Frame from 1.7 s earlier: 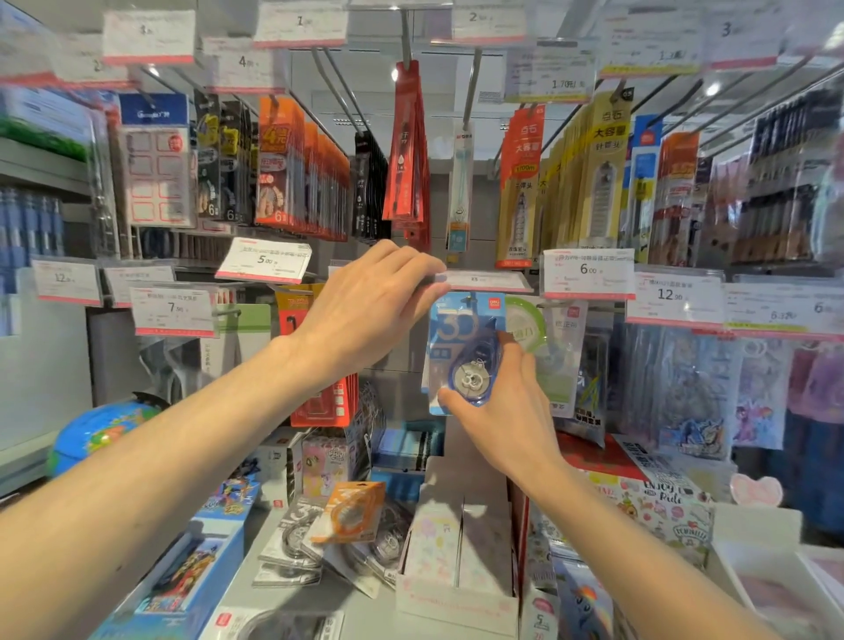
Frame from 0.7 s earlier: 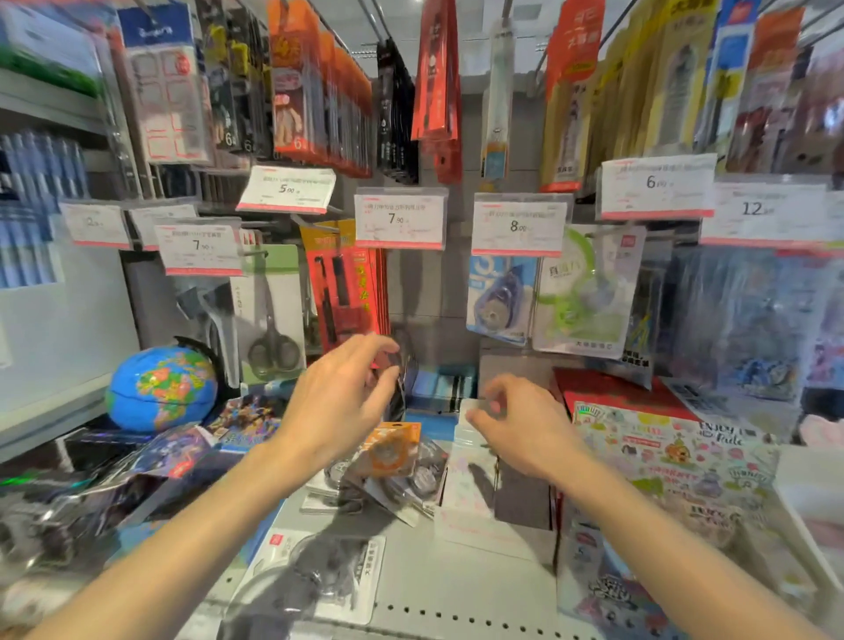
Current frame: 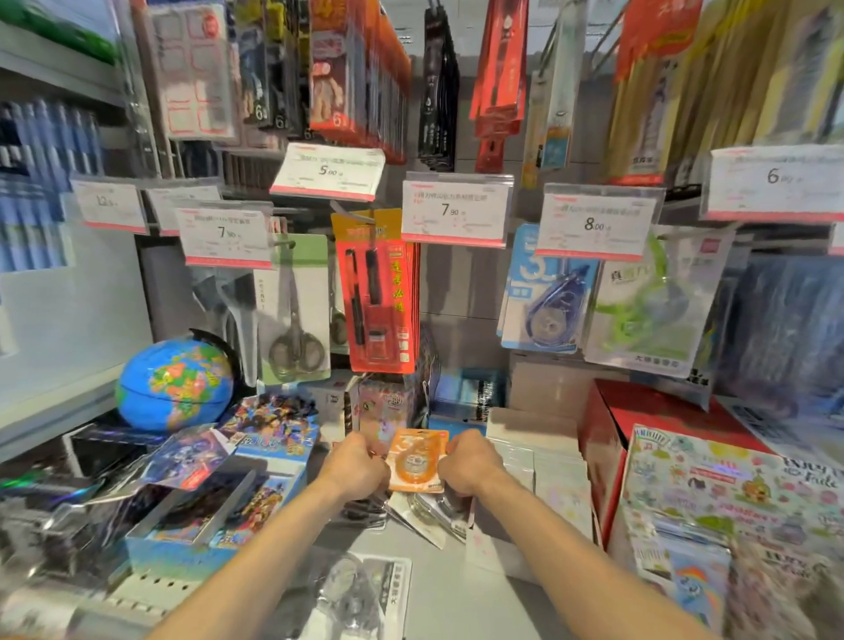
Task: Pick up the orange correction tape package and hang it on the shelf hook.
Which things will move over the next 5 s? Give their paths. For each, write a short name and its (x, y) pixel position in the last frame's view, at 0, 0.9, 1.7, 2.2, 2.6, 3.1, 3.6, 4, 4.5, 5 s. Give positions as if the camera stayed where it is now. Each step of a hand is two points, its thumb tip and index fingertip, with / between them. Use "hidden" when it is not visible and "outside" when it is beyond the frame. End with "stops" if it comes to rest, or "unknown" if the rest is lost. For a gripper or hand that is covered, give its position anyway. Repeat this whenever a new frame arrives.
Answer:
orange correction tape package: (417, 461) (416, 458) (558, 395) (623, 363) (641, 350) (597, 303) (567, 300) (558, 296) (548, 296) (548, 296)
white 8.00 price tag: (596, 224) (596, 224) (596, 224) (596, 224) (599, 224) (623, 188) (615, 193) (610, 198) (595, 223) (595, 223)
left hand: (383, 470)/(386, 463) (384, 473)/(384, 453) (507, 385)/(514, 393) (515, 326)/(511, 304) (536, 262)/(549, 199) (561, 187)/(546, 179) (556, 200)/(543, 188) (551, 214)/(541, 189) (537, 250)/(525, 216) (393, 443)/(394, 442)
right hand: (451, 469)/(445, 468) (463, 472)/(449, 448) (541, 457)/(575, 354) (603, 414)/(659, 326) (621, 403)/(692, 315) (581, 356)/(655, 269) (552, 345)/(609, 295) (533, 343)/(581, 328) (549, 361)/(609, 316) (459, 452)/(468, 427)

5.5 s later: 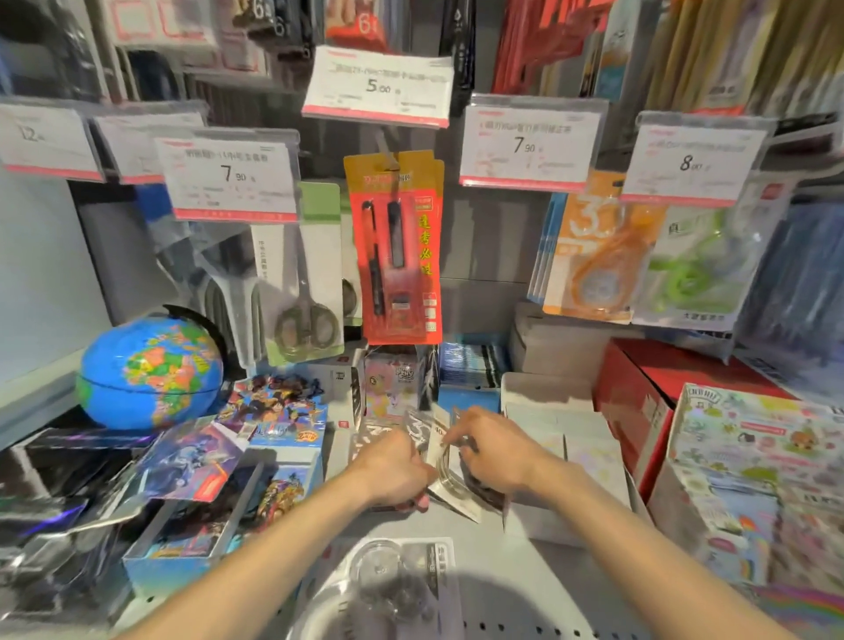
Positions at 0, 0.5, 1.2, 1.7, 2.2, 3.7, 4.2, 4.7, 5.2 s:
transparent 40m correction tape package: (446, 465) (428, 445) (406, 422) (531, 434) (826, 401) outside outside (733, 257) (721, 257)
left hand: (428, 474)/(423, 499) (390, 450)/(393, 468) (365, 448)/(360, 450) (488, 496)/(472, 504) (748, 469)/(718, 486) outside outside outside outside
right hand: (475, 446)/(446, 445) (471, 441)/(448, 436) (418, 414)/(429, 406) (542, 428)/(553, 384) outside/(841, 333) outside (839, 350)/outside (722, 317)/(777, 259) (719, 324)/(771, 272)

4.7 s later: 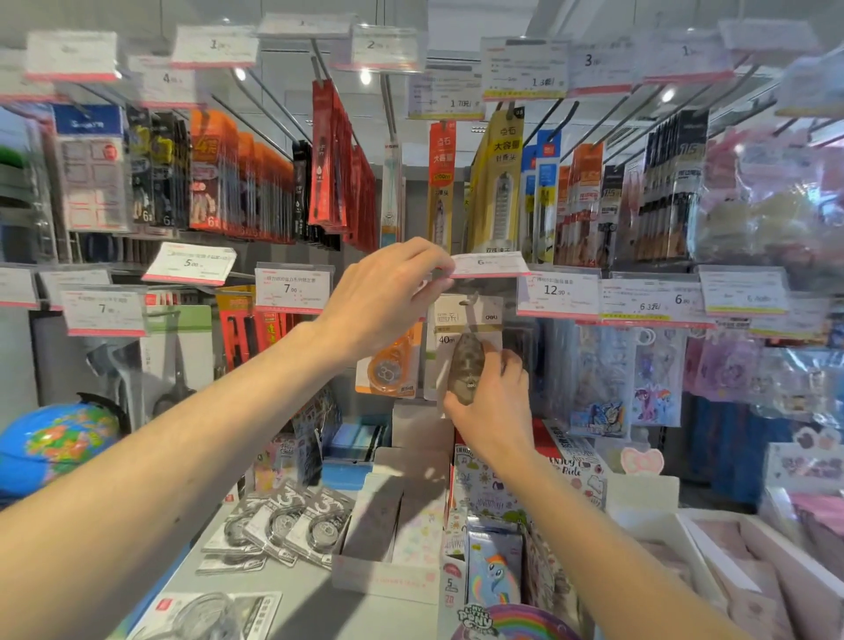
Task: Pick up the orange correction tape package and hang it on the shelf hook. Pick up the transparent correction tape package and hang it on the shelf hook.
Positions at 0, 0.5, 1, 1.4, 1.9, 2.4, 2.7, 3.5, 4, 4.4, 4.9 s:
gray 30m correction tape package: (320, 528) (320, 528) (320, 528) (322, 523) (305, 491) (351, 476) (331, 485) (207, 448) (270, 406) (325, 390) (306, 385)
left hand: (446, 276)/(449, 266) (440, 288)/(447, 267) (314, 476)/(306, 476) (299, 528)/(287, 531) (275, 514)/(271, 506) (316, 513)/(317, 499) (298, 478)/(303, 472) (182, 423)/(187, 421) (252, 380)/(261, 376) (232, 320)/(233, 306) (246, 277)/(251, 266)
right hand: (446, 391)/(488, 351) (447, 396)/(492, 359) (394, 470)/(405, 443) (380, 517)/(383, 494) (367, 509)/(373, 492) (358, 483)/(381, 462) (346, 497)/(358, 464) (222, 457)/(250, 423) (255, 447)/(309, 376) (315, 427)/(367, 361) (303, 423)/(352, 355)

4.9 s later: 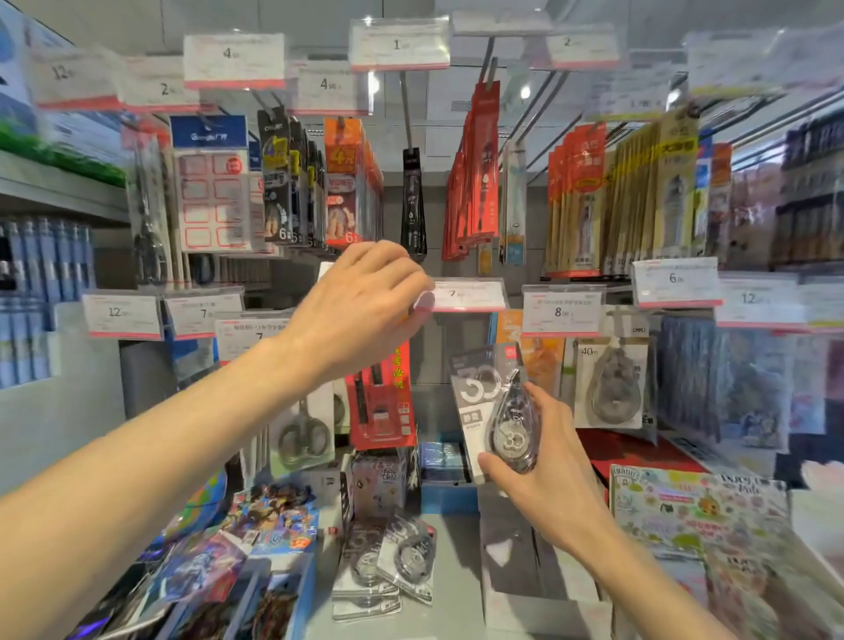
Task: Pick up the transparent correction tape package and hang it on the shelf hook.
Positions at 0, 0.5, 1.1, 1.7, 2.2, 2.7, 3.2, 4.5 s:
gray 30m correction tape package: (494, 413) (455, 360) (445, 349) (433, 359) stops
gray 30m correction tape package: (407, 557) (407, 557) (407, 557) (407, 557) (406, 556) (406, 539) (436, 510) (476, 391)
left hand: (428, 298)/(421, 285) (430, 295)/(419, 284) (428, 302)/(417, 291) (377, 426)/(375, 413) (368, 565)/(371, 571) (378, 583)/(377, 562) (411, 545)/(413, 529) (425, 285)/(417, 281)
right hand: (483, 455)/(525, 377) (439, 396)/(492, 343) (430, 383)/(475, 347) (443, 461)/(464, 431) (433, 562)/(427, 565) (412, 542)/(416, 544) (432, 526)/(449, 498) (468, 418)/(515, 361)

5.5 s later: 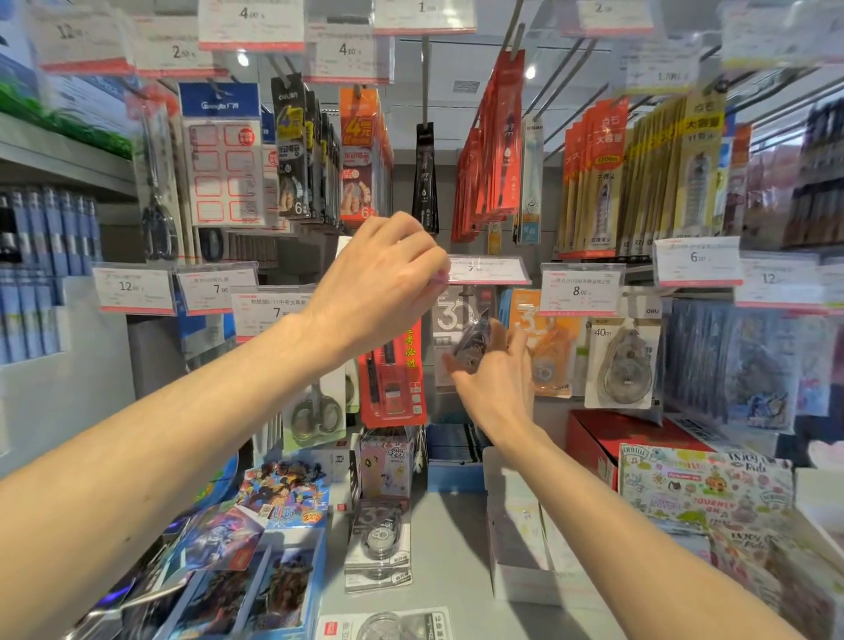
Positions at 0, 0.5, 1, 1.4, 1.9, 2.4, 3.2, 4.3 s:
gray 30m correction tape package: (378, 533) (378, 533) (378, 533) (372, 537) (387, 530) (420, 514) (456, 442) (515, 384)
left hand: (440, 270)/(434, 268) (437, 279)/(429, 274) (364, 452)/(369, 436) (317, 533)/(309, 528) (319, 530)/(310, 531) (387, 478)/(388, 468) (423, 408)/(427, 393) (451, 291)/(448, 275)
right hand: (448, 358)/(480, 357) (447, 353)/(489, 332) (447, 449)/(463, 428) (384, 516)/(409, 534) (388, 539)/(408, 521) (438, 532)/(431, 485) (452, 483)/(477, 396) (504, 420)/(551, 350)

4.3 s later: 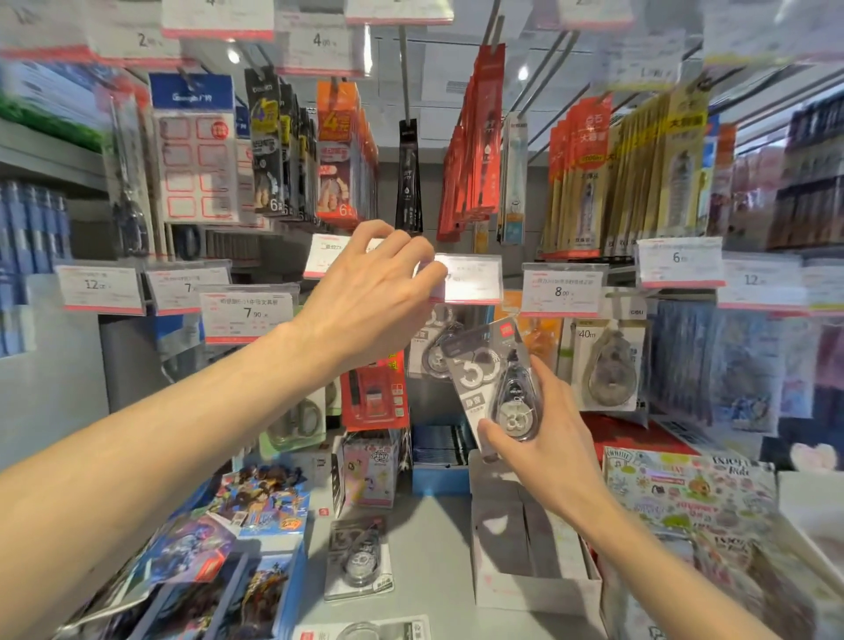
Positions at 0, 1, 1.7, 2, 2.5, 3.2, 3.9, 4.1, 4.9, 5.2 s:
gray 30m correction tape package: (494, 387) (453, 338) (451, 341) (451, 342) (444, 334) stops
gray 30m correction tape package: (359, 557) (359, 557) (359, 557) (359, 557) (359, 557) (359, 557) (344, 555) (342, 556) (413, 515) (435, 504)
left hand: (428, 291)/(426, 274) (420, 263)/(419, 257) (422, 264)/(423, 256) (424, 270)/(421, 260) (417, 277)/(418, 264) (333, 449)/(346, 432) (280, 527)/(282, 531) (278, 529)/(277, 536) (385, 469)/(394, 472) (405, 450)/(417, 450)
right hand: (483, 424)/(533, 351) (430, 350)/(499, 304) (432, 358)/(482, 325) (433, 365)/(468, 360) (442, 376)/(455, 305) (443, 466)/(455, 422) (327, 561)/(368, 528) (334, 562)/(366, 533) (418, 548)/(441, 470) (440, 544)/(462, 456)

